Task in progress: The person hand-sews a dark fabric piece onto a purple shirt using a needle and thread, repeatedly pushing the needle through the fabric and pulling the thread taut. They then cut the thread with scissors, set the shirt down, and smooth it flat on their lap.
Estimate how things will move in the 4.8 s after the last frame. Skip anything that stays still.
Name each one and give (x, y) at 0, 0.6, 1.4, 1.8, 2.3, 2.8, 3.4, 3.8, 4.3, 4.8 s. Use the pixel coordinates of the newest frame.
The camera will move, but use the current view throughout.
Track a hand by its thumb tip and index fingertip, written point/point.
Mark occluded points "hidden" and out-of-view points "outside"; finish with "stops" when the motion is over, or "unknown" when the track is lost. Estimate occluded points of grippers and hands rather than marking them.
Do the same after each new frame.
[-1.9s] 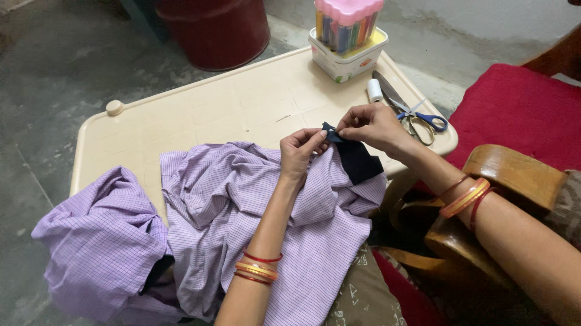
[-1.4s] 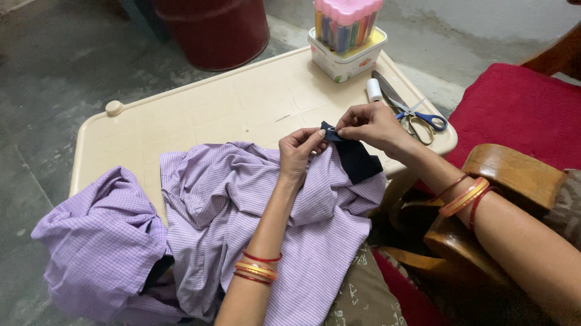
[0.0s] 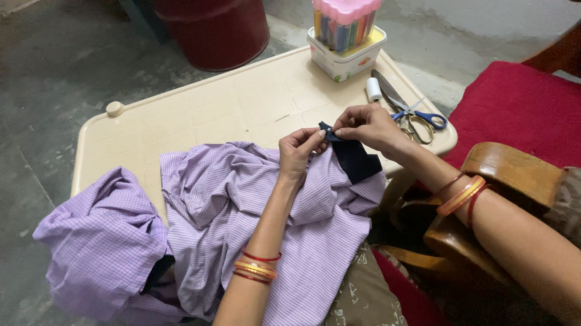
sewing needle with white thread: (331, 130) (331, 132) (328, 131) (328, 130) (357, 106) (338, 131) (351, 125) (346, 137) (357, 107) (334, 126)
left hand: (321, 133)/(324, 132) (322, 134)/(325, 134) (323, 136)/(326, 132) (324, 134)/(328, 132) (324, 133)/(327, 131) (323, 132)/(324, 132) (319, 130)/(320, 129) (313, 127)/(313, 125) (315, 129)/(316, 127) (321, 131)/(322, 130)
right hand: (337, 133)/(337, 130) (337, 135)/(336, 132) (332, 137)/(326, 126) (331, 134)/(330, 130) (360, 107)/(361, 100) (341, 135)/(352, 127) (361, 122)/(355, 123) (354, 135)/(349, 139) (362, 110)/(360, 106) (339, 127)/(345, 123)

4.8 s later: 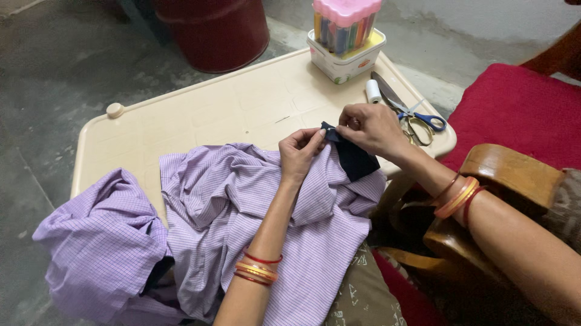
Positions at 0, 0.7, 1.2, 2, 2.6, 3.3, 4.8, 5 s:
sewing needle with white thread: (334, 128) (339, 127) (358, 107) (333, 129) (333, 134) (334, 135) (359, 115) (353, 111)
right hand: (339, 128)/(345, 124) (344, 125)/(348, 122) (362, 114)/(359, 105) (342, 133)/(339, 126) (342, 139)/(339, 130) (341, 138)/(339, 132) (358, 116)/(359, 119) (355, 111)/(357, 109)

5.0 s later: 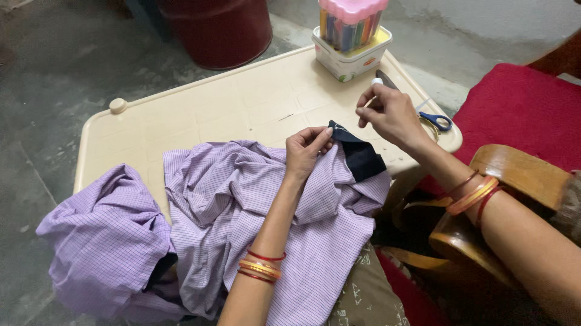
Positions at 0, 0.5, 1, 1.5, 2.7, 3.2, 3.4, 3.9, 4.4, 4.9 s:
purple striped shirt with dark cuff: (270, 212) (269, 212) (270, 213) (269, 212) (269, 220) (263, 224) stops
sewing needle with white thread: (358, 110) (365, 110) (342, 121) (345, 123) (338, 140) (336, 130) (332, 131) (352, 125) (337, 137) (339, 136)
left hand: (328, 131)/(331, 131) (329, 133)/(331, 131) (332, 135)/(333, 135) (341, 142)/(340, 119) (334, 139)/(331, 135) (342, 141)/(335, 118) (334, 144)/(330, 119) (342, 150)/(346, 145) (334, 142)/(338, 143) (332, 138)/(334, 141)
right hand: (359, 109)/(362, 107) (367, 109)/(373, 108) (351, 107)/(347, 117) (350, 111)/(342, 119) (341, 138)/(341, 146) (345, 126)/(340, 123) (336, 132)/(333, 125) (358, 110)/(355, 105) (340, 133)/(338, 127) (346, 132)/(349, 129)

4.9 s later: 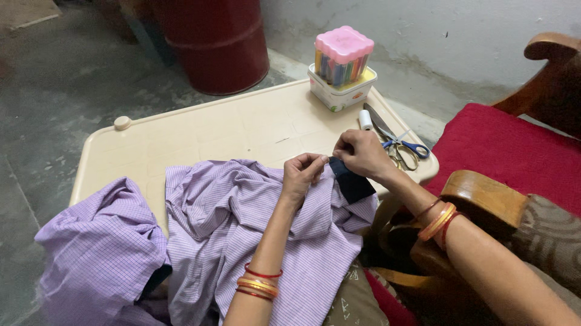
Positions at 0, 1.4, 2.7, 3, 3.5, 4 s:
sewing needle with white thread: (330, 157) (329, 156) (337, 150) (337, 141) (339, 129) (368, 92)
left hand: (325, 158)/(326, 161) (325, 156)/(326, 157) (332, 154)/(329, 152) (332, 142)/(334, 144) (330, 133)/(328, 130) (353, 109)/(347, 109)
right hand: (337, 153)/(339, 150) (334, 159)/(334, 152) (343, 145)/(342, 144) (338, 144)/(342, 143) (345, 127)/(344, 126) (379, 89)/(378, 89)

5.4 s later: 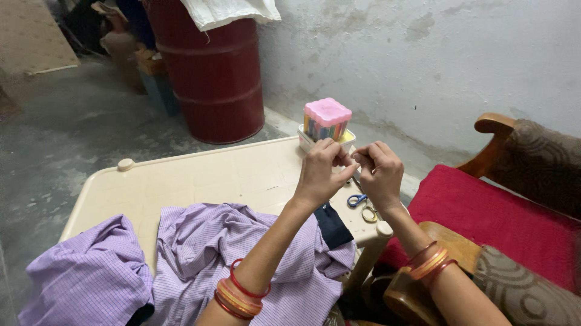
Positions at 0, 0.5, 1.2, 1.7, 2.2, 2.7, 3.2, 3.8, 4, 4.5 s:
purple striped shirt with dark cuff: (243, 264) (243, 264) (243, 264) (243, 264) (243, 264) (243, 264) (240, 273) stops
sewing needle with white thread: (351, 157) (346, 165) (359, 166) (354, 171) (347, 177) (341, 182) (335, 188) (325, 196) (322, 198) (313, 206)
left hand: (354, 165)/(343, 165) (344, 171)/(336, 171) (345, 182)/(337, 181) (300, 193)/(294, 191) (304, 204)/(286, 185) (312, 243)/(294, 200) (310, 236)/(293, 198) (302, 226)/(296, 222) (301, 227)/(295, 222) (306, 215)/(303, 211)
right hand: (359, 155)/(359, 155) (354, 163)/(356, 163) (367, 162)/(368, 165) (358, 171)/(356, 172) (350, 180)/(371, 157) (346, 185)/(352, 173) (336, 188)/(337, 188) (349, 187)/(342, 184) (346, 193)/(345, 191) (315, 211)/(315, 214)

